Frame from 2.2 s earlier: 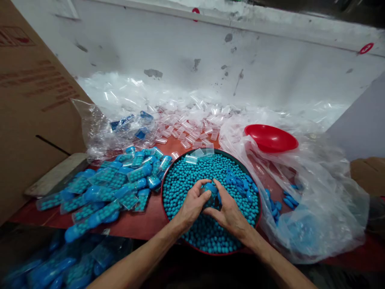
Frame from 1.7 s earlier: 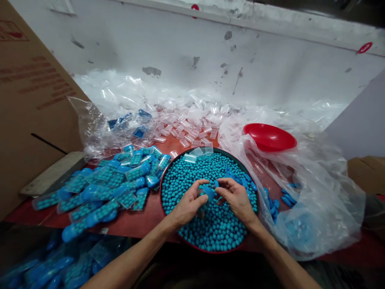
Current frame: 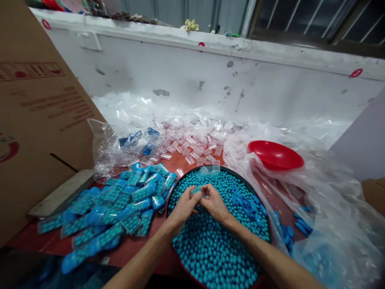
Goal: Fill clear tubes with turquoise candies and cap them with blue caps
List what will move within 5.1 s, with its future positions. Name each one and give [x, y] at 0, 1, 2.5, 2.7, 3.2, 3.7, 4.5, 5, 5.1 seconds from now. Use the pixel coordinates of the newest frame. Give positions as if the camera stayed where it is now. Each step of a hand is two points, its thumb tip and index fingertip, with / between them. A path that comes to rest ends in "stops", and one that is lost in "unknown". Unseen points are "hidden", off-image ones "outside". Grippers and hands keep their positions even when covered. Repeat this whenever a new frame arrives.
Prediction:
clear candy tube: [198, 192] [204, 208] [201, 204] [210, 214] [216, 212] [189, 203] [204, 204] [220, 195] [218, 196]
left hand: [200, 193]/[198, 188] [202, 223]/[205, 201] [200, 213]/[201, 199] [206, 221]/[211, 205] [212, 219]/[215, 202] [190, 210]/[187, 191] [206, 210]/[203, 196] [229, 206]/[218, 185] [226, 206]/[215, 185]
right hand: [200, 196]/[200, 191] [207, 197]/[202, 197] [208, 174]/[207, 171] [209, 195]/[205, 196] [216, 201]/[210, 196] [197, 244]/[192, 237] [215, 176]/[209, 180] [225, 182]/[217, 180] [224, 182]/[216, 180]

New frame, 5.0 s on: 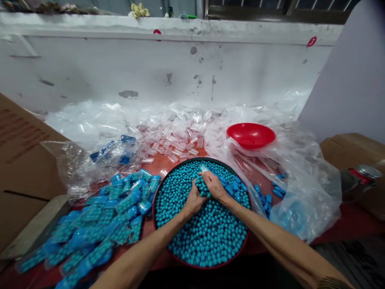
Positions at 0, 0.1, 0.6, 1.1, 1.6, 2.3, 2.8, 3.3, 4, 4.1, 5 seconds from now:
clear candy tube: [202, 187] [199, 189] [198, 194] [192, 192] [191, 198] [194, 205] [195, 207] [196, 209] [198, 213] [200, 214] [199, 219]
blue cap: hidden hidden hidden hidden hidden hidden hidden [207, 195] [203, 204] [206, 204] [201, 208]
left hand: [211, 194]/[200, 177] [209, 195]/[197, 178] [204, 203]/[198, 185] [199, 198]/[188, 179] [192, 199]/[191, 193] [199, 203]/[196, 199] [196, 203]/[196, 200] [202, 208]/[202, 202] [205, 212]/[205, 205] [206, 213]/[205, 204] [204, 216]/[204, 203]
right hand: [204, 174]/[198, 174] [203, 174]/[196, 174] [202, 174]/[199, 182] [195, 182]/[191, 186] [230, 176]/[229, 175] [219, 189]/[214, 182] [233, 183]/[222, 177] [219, 198]/[215, 197] [209, 207]/[200, 198] [210, 207]/[201, 199] [208, 212]/[201, 209]

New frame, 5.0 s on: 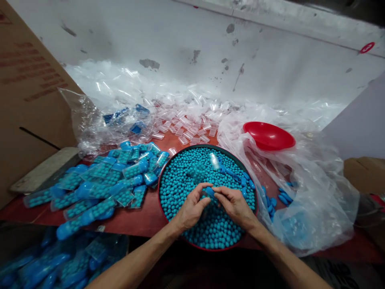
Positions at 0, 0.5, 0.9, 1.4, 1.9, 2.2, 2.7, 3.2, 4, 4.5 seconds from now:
clear candy tube: [206, 200] [205, 203] [208, 200] [206, 206] [152, 175] [119, 156] hidden hidden hidden hidden
clear candy tube: [200, 174] [200, 174] [200, 174] [200, 174] [200, 174] [198, 175] [206, 186] [202, 194] [203, 199] [205, 195]
blue cap: hidden hidden hidden hidden hidden hidden hidden hidden [225, 174] [210, 186]
right hand: [215, 196]/[208, 192] [219, 191]/[217, 177] [205, 223]/[210, 182] [196, 216]/[204, 187] [206, 176]/[203, 168] [204, 178]/[202, 175] [210, 188]/[208, 186] [229, 177]/[231, 172] [220, 182]/[220, 177] [217, 188]/[210, 182]

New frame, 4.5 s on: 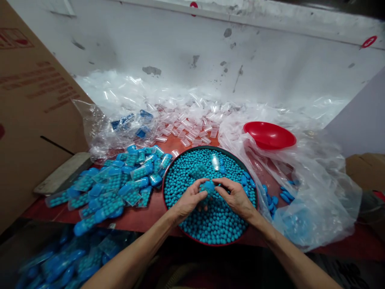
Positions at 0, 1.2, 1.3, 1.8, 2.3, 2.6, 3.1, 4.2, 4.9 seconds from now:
clear candy tube: [205, 193] [207, 197] [208, 195] [210, 201] [160, 176] [120, 160] hidden hidden hidden
blue cap: [209, 185] [210, 189] [210, 186] [208, 187] [165, 170] [124, 156] [122, 155] hidden hidden
clear candy tube: [199, 172] [199, 172] [199, 172] [199, 172] [199, 172] [196, 171] [203, 178] [205, 194] [207, 192]
left hand: [210, 191]/[211, 181] [214, 195]/[211, 180] [214, 195]/[211, 177] [214, 192]/[213, 187] [167, 175]/[166, 166] [131, 160]/[124, 150] [207, 183]/[208, 179] [208, 189]/[210, 185] [213, 191]/[211, 177]
right hand: [217, 187]/[210, 182] [218, 190]/[217, 172] [213, 203]/[212, 177] [204, 208]/[207, 184] [208, 184]/[206, 169] [194, 173]/[191, 173] [206, 179]/[204, 175] [222, 180]/[224, 178] [217, 184]/[212, 186]

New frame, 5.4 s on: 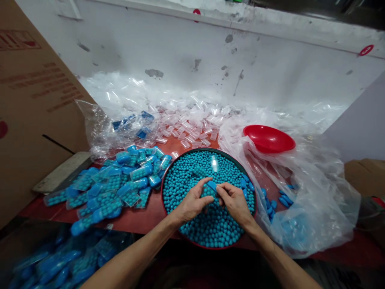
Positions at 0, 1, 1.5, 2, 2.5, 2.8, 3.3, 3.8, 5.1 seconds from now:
clear candy tube: [208, 195] [213, 196] [216, 198] [218, 200] [218, 200] [217, 203] [217, 203] [214, 203] [213, 214]
blue cap: [212, 185] [216, 187] [218, 192] [219, 194] [220, 194] [217, 196] [218, 196] [215, 196] [211, 201]
left hand: [214, 199]/[213, 179] [220, 206]/[215, 182] [220, 205]/[218, 184] [222, 206]/[218, 185] [223, 209]/[221, 188] [219, 210]/[216, 188] [221, 209]/[220, 189] [221, 204]/[220, 196] [218, 204]/[218, 199]
right hand: [217, 188]/[213, 193] [220, 191]/[217, 197] [224, 195]/[218, 200] [225, 199]/[218, 199] [226, 200]/[219, 200] [224, 202]/[218, 200] [225, 202]/[219, 203] [222, 201]/[217, 203] [207, 228]/[211, 191]

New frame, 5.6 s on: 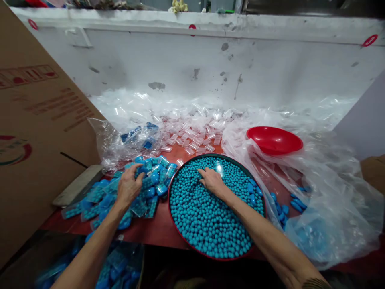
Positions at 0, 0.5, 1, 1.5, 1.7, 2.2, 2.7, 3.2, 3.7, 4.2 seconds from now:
clear candy tube: [201, 177] [214, 185] [214, 200] [212, 203] [211, 202] [212, 202] [214, 205] [214, 207] [214, 211] [214, 200]
blue cap: hidden hidden hidden [236, 194] [239, 193] [220, 199] [219, 198] [218, 199] [215, 201] [216, 193]
left hand: [144, 173]/[142, 165] [217, 191]/[217, 181] [220, 200]/[220, 193] [219, 201]/[217, 197] [218, 202]/[216, 196] [219, 203]/[218, 196] [221, 204]/[221, 193] [221, 205]/[220, 194] [220, 204]/[219, 198] [219, 200]/[214, 186]
right hand: [201, 181]/[198, 171] [220, 187]/[215, 179] [245, 189]/[242, 186] [235, 193]/[225, 185] [233, 192]/[231, 185] [222, 203]/[213, 197] [223, 201]/[214, 191] [223, 202]/[217, 196] [225, 211]/[215, 199] [215, 212]/[215, 187]

